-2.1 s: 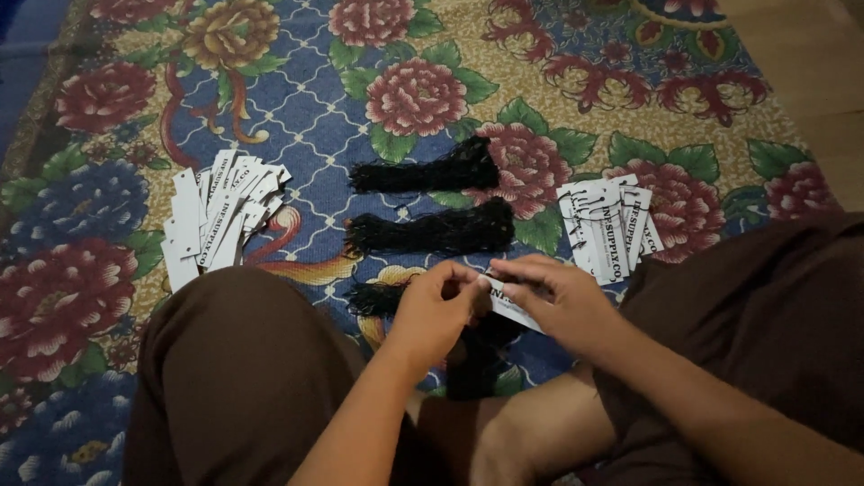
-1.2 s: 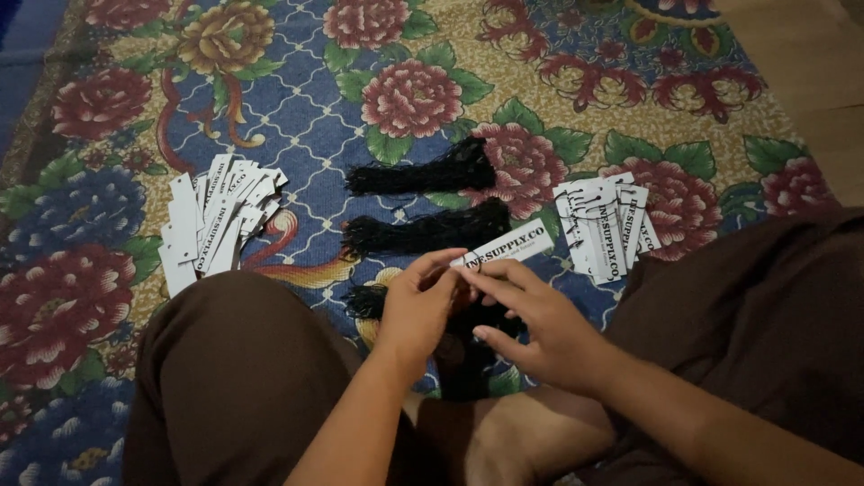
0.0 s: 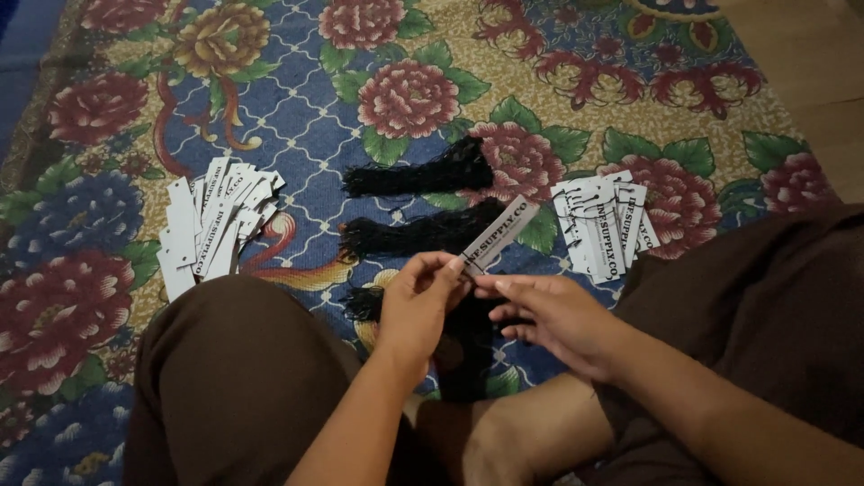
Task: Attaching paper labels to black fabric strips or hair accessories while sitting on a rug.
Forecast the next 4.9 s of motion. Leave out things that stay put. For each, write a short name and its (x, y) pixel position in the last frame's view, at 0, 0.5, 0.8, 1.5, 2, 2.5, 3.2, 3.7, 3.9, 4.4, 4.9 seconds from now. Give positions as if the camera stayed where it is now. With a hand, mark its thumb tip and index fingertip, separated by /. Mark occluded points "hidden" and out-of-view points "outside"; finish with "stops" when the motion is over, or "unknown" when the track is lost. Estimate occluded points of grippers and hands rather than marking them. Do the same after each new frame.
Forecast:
white printed paper label: (497, 236) (490, 225) (517, 259) (504, 307) (479, 247) (498, 244) (519, 284) (521, 291) (519, 286) (517, 303) (509, 307)
thin black string: (470, 262) (467, 270) (477, 288) (478, 300) (460, 284) (469, 282) (480, 306) (479, 293) (475, 288) (475, 283) (477, 281)
left hand: (457, 263)/(458, 261) (447, 258)/(456, 252) (468, 266)/(471, 263) (472, 298)/(473, 290) (448, 264)/(443, 269) (458, 266)/(458, 263) (477, 296)/(478, 289) (477, 294)/(475, 281) (477, 280)/(475, 268) (477, 294)/(470, 285) (478, 293)/(470, 286)
right hand: (505, 285)/(484, 283) (525, 267)/(497, 258) (539, 263)/(515, 252) (515, 267)/(502, 253) (491, 312)/(471, 290) (519, 274)/(495, 277) (568, 215)/(497, 271) (525, 257)/(496, 270) (525, 257)/(496, 263) (529, 254)/(490, 270) (504, 311)/(489, 284)

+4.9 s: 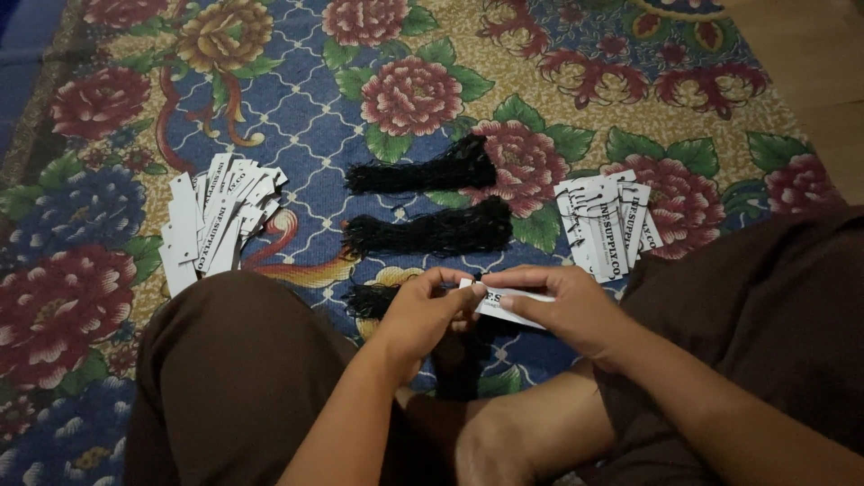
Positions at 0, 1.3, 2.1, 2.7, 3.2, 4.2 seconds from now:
white printed paper label: (510, 305) (518, 319) (516, 324) (513, 321) (513, 323) (508, 316)
thin black string: (478, 279) (491, 277) stops
left hand: (479, 291)/(471, 284) (491, 295)/(489, 281) (495, 299)/(494, 285) (493, 295)/(493, 283) (497, 298)/(500, 286) (494, 298)/(492, 281)
right hand: (505, 309)/(490, 282) (517, 279)/(501, 264) (513, 293)/(508, 279) stops

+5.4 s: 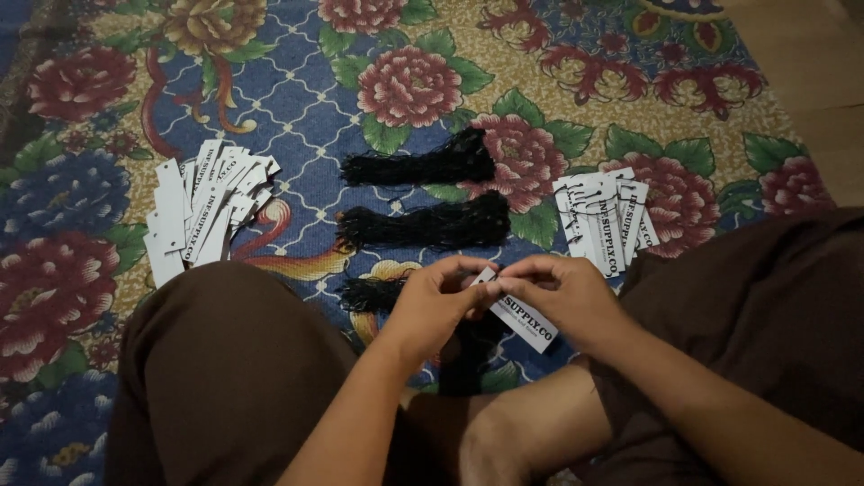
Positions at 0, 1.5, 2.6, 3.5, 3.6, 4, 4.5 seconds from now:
white printed paper label: (514, 311) (603, 179) (592, 181) stops
thin black string: (497, 275) (579, 186) (570, 189) stops
left hand: (498, 292)/(496, 271) (464, 282)/(460, 277) (491, 297)/(492, 289) (380, 248)/(388, 248) (391, 248)/(400, 245) (479, 286)/(488, 277) (482, 295)/(484, 285)
right hand: (504, 287)/(502, 278) (632, 188)/(650, 184) (501, 305)/(496, 294) (547, 239)/(540, 233) (548, 240)/(541, 236) (520, 262)/(502, 240) (508, 284)/(500, 294)

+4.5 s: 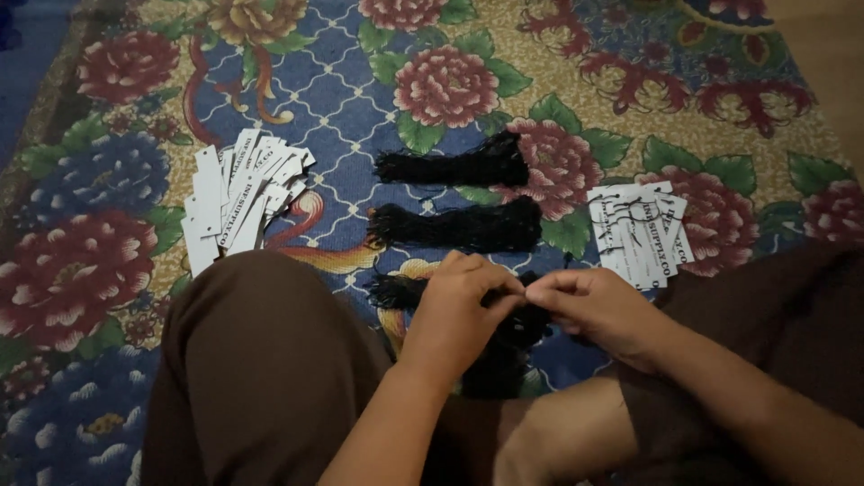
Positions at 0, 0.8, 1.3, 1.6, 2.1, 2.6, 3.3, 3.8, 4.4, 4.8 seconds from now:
white printed paper label: hidden hidden (284, 216) (366, 223) (501, 354) (509, 343) (511, 341) (512, 331) (577, 269) (577, 296)
thin black string: (525, 292) (532, 284) (531, 285) (530, 287) (523, 290) (528, 280) hidden hidden hidden (515, 277)
left hand: (514, 303)/(517, 293) (292, 235)/(241, 201) (285, 233)/(260, 216) (366, 225)/(354, 161) (511, 301)/(513, 293) (514, 287)/(515, 282) (524, 295)/(522, 288) (511, 283)/(511, 285) (415, 220)/(429, 236) (504, 284)/(497, 284)
right hand: (539, 292)/(529, 302) (544, 285)/(536, 288) (545, 287)/(536, 289) (542, 289)/(535, 289) (534, 295)/(522, 293) (535, 292)/(520, 303) (537, 294)/(520, 289) (517, 314)/(519, 315) (587, 258)/(569, 253) (578, 262)/(529, 268)

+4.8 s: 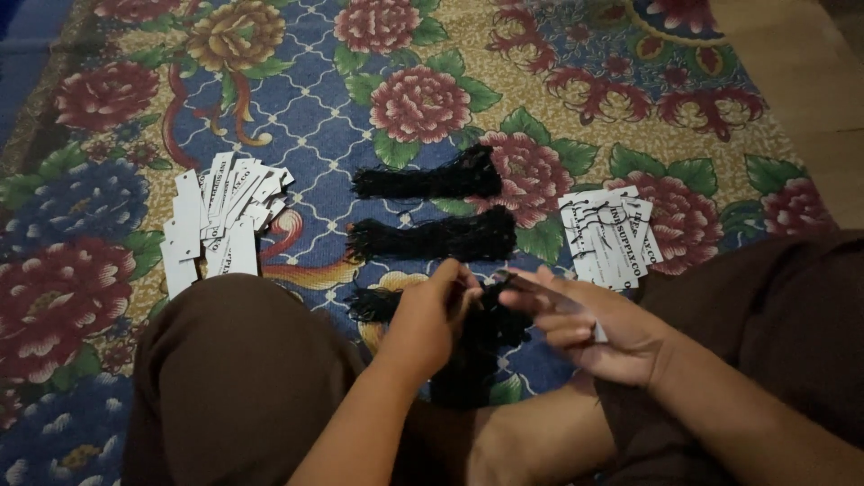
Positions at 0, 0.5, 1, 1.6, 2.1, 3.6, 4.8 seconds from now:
white printed paper label: (551, 302) (547, 307) (521, 333) (518, 341) (519, 316) (523, 297) (498, 303)
thin black string: (491, 286) (502, 280) (494, 287) (484, 295) (481, 303) (474, 299) (471, 302)
left hand: (481, 293)/(475, 294) (486, 290)/(482, 289) (495, 304)/(488, 306) (482, 309)/(482, 305) (477, 300)/(482, 301) (470, 282)/(472, 281) (464, 294)/(459, 295)
right hand: (549, 269)/(505, 276) (543, 297)/(510, 285) (519, 323)/(505, 294) (512, 321)/(493, 288) (515, 325)/(496, 278) (544, 292)/(513, 287) (516, 321)/(483, 301)

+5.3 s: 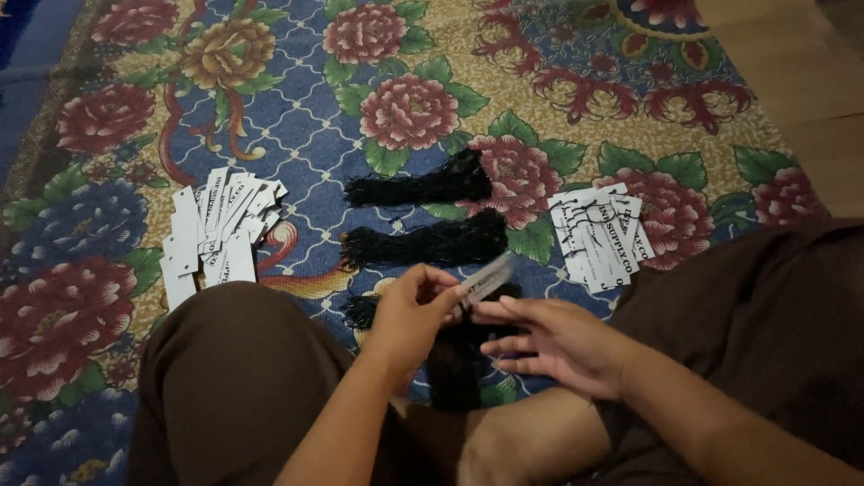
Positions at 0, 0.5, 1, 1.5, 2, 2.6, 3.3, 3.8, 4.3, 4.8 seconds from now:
white printed paper label: (482, 283) (511, 274) (514, 294) (514, 285) (516, 288) (525, 327) (505, 318) (516, 297) (600, 211) (602, 220)
thin black string: (466, 305) (471, 296) (470, 306) (471, 304) (474, 303) (481, 327) (465, 318) (478, 288) (579, 194) (582, 207)
left hand: (457, 294)/(456, 287) (465, 280)/(468, 274) (467, 293)/(474, 283) (469, 290)/(472, 277) (469, 288)/(475, 282) (482, 312)/(487, 308) (464, 306)/(469, 296) (467, 285)/(465, 265) (444, 308)/(441, 287) (454, 324)/(447, 310)
right hand: (510, 301)/(478, 312) (523, 277)/(484, 302) (523, 281)/(496, 298) (504, 309)/(482, 311) (504, 323)/(496, 317) (534, 307)/(497, 301) (521, 262)/(491, 277) (510, 294)/(510, 263) (613, 215)/(616, 192) (616, 227)/(611, 211)

